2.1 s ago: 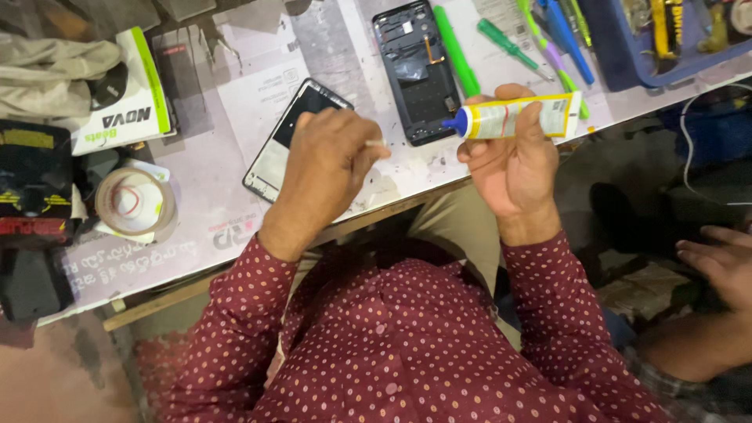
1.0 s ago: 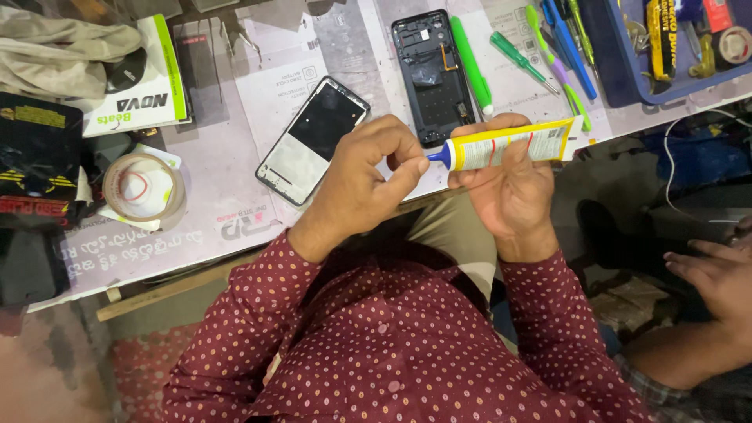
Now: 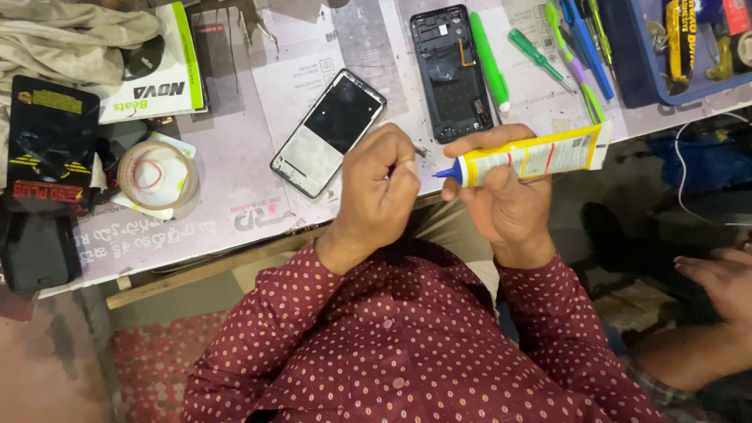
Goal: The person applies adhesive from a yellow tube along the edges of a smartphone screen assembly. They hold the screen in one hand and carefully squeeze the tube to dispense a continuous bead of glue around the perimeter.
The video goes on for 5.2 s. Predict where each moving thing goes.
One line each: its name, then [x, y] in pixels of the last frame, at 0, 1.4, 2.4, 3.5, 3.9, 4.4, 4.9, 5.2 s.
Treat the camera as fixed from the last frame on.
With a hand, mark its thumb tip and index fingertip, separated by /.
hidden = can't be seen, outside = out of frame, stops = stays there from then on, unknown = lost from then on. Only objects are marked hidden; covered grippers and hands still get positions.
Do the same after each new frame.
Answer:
yellow T7000 glue tube: [531, 156] [524, 189] [515, 171] [519, 181] [508, 189] [500, 204] [521, 191] [522, 196]
left hand: [407, 164]/[401, 172] [447, 226]/[442, 232] [433, 217]/[428, 218] [422, 222]/[414, 221] [417, 211]/[412, 214] [409, 198]/[402, 204] [413, 220]/[402, 227] [420, 217]/[415, 209]
right hand: [500, 172]/[485, 141] [491, 220]/[489, 187] [481, 209]/[482, 173] [480, 215]/[488, 180] [466, 218]/[473, 178] [459, 218]/[465, 190] [492, 210]/[496, 178] [485, 220]/[492, 191]

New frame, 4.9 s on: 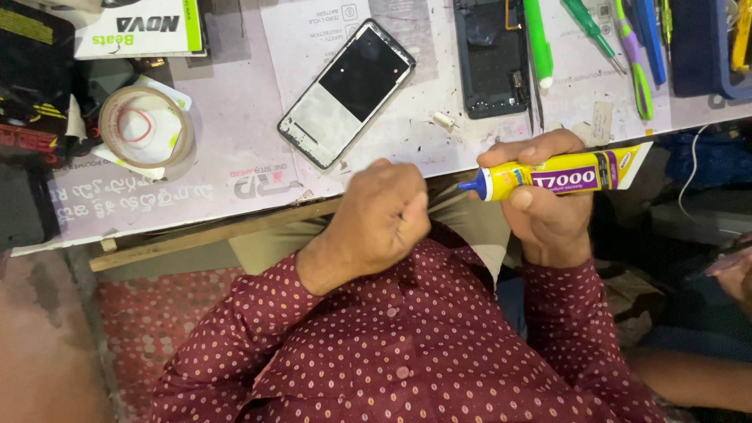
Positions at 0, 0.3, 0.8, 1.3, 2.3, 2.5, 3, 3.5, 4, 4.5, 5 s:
yellow T7000 glue tube: [559, 174] [559, 180] [530, 185] [529, 187] [556, 192] [542, 193] [573, 157] [512, 95] [528, 82] [562, 81] [551, 65]
smartphone screen assembly: [347, 94] [347, 94] [347, 94] [347, 94] [347, 94] [347, 94] [347, 94] [347, 94] [350, 86] [342, 92] [351, 63]
left hand: [425, 198]/[411, 205] [437, 198]/[432, 187] [422, 200]/[414, 197] [422, 198]/[414, 195] [438, 215]/[433, 205] [435, 199]/[430, 199] [328, 189]/[315, 191] [316, 145]/[262, 84] [344, 121]/[311, 77] [335, 95]/[317, 109] [325, 87]/[376, 59]
right hand: [521, 194]/[529, 155] [509, 203]/[523, 170] [478, 207]/[494, 168] [477, 205]/[491, 171] [509, 209]/[523, 174] [491, 210]/[506, 171] [576, 148]/[531, 156] [547, 68]/[495, 113] [521, 66]/[494, 80] [577, 58]/[534, 76] [630, 40]/[523, 68]

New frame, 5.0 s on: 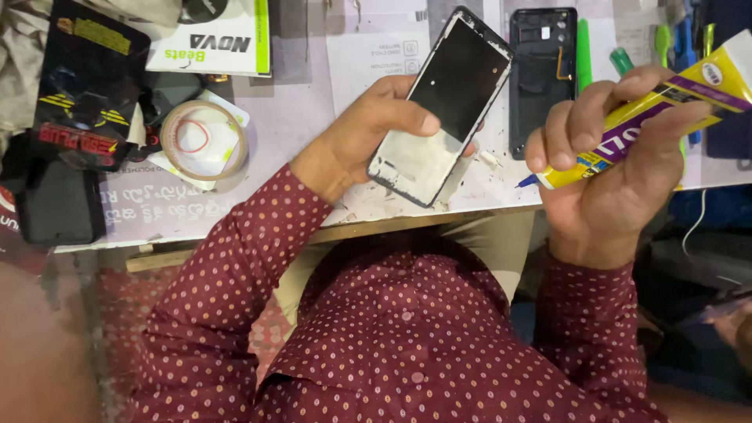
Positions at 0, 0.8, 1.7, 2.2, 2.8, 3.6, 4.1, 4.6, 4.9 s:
yellow T7000 glue tube: [640, 123] [576, 130] [665, 82] [699, 50] [700, 61] [682, 63] [652, 98] [525, 141] [499, 136]
smartphone screen assembly: [441, 106] [444, 94] [443, 115] [444, 132] [440, 145] [436, 152] [427, 146] [437, 110] [436, 98]
left hand: [433, 126]/[469, 105] [425, 54]/[472, 76] [424, 44]/[499, 83] [437, 47]/[504, 102] [434, 55]/[501, 123] [438, 71]/[497, 131] [426, 66]/[483, 127] [403, 58]/[460, 79] [384, 53]/[447, 63]
right hand: [713, 110]/[614, 123] [627, 111]/[546, 139] [750, 62]/[643, 74] outside/[697, 29] outside/[713, 33] outside/[705, 36] outside/[660, 87] [594, 115]/[531, 122] [568, 113]/[499, 124]

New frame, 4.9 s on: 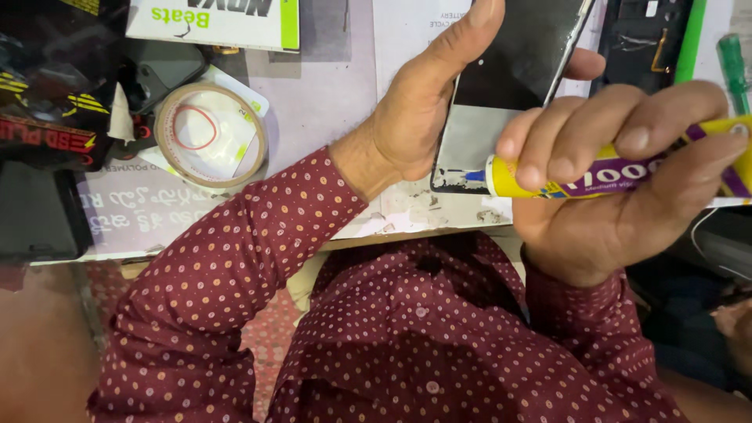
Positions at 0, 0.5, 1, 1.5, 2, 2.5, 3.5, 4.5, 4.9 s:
yellow T7000 glue tube: [623, 165] [654, 176] [648, 187] [686, 173] [672, 163] [644, 151] [585, 196] [575, 176] [565, 180]
smartphone screen assembly: [511, 76] [505, 74] [503, 67] [513, 66] [514, 95] [497, 105] [495, 116] [492, 109] [494, 106]
left hand: [470, 12]/[553, 36] outside/[553, 16] outside/[541, 12] outside outside/[577, 28] outside/[564, 46] [501, 19]/[561, 79] [500, 10]/[559, 70] [499, 7]/[562, 65]
right hand: [748, 157]/[630, 150] outside/[646, 149] [658, 178]/[646, 160] [723, 160]/[681, 146] [651, 158]/[672, 128] [617, 162]/[641, 122] [543, 205]/[574, 165] [546, 182]/[574, 157] [536, 182]/[568, 158]

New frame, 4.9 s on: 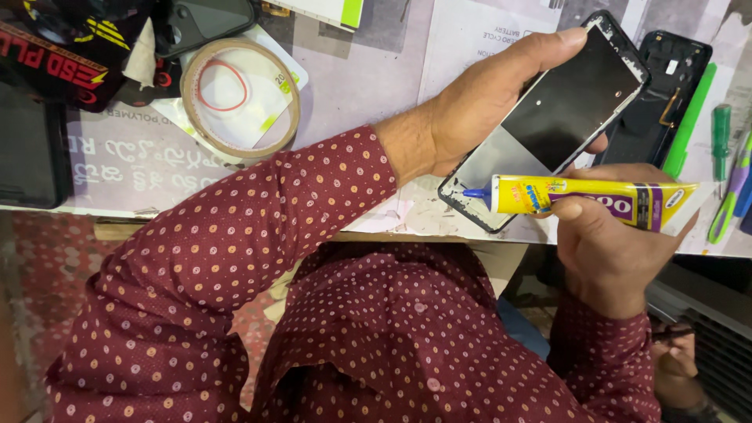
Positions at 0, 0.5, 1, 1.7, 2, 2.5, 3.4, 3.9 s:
yellow T7000 glue tube: [591, 200] [581, 207] [577, 209] [575, 209] [577, 214] [585, 219] [582, 214] [575, 211]
smartphone screen assembly: [544, 122] [545, 119] [549, 121] [550, 122] [553, 123] [560, 121] stops
left hand: [580, 32]/[612, 97] [576, 31]/[613, 88] [574, 33]/[614, 90] [574, 32]/[612, 94] [575, 36]/[614, 96] [570, 46]/[621, 96] [570, 41]/[620, 90] [565, 37]/[619, 87]
right hand: [567, 198]/[594, 181] [550, 209]/[578, 186] [538, 204]/[568, 184] [539, 204]/[568, 183] [538, 210]/[565, 194] [539, 209]/[572, 195] [540, 206]/[575, 189] [531, 205]/[562, 185]

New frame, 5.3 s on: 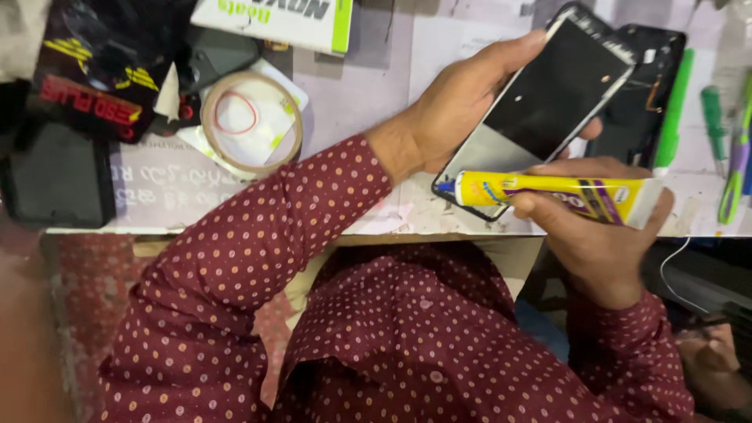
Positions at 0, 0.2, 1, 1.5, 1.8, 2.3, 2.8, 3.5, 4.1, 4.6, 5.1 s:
yellow T7000 glue tube: [555, 195] [556, 202] [561, 200] [560, 200] [559, 199] [560, 200] [563, 202] [565, 203] [565, 205] [566, 205] [559, 199]

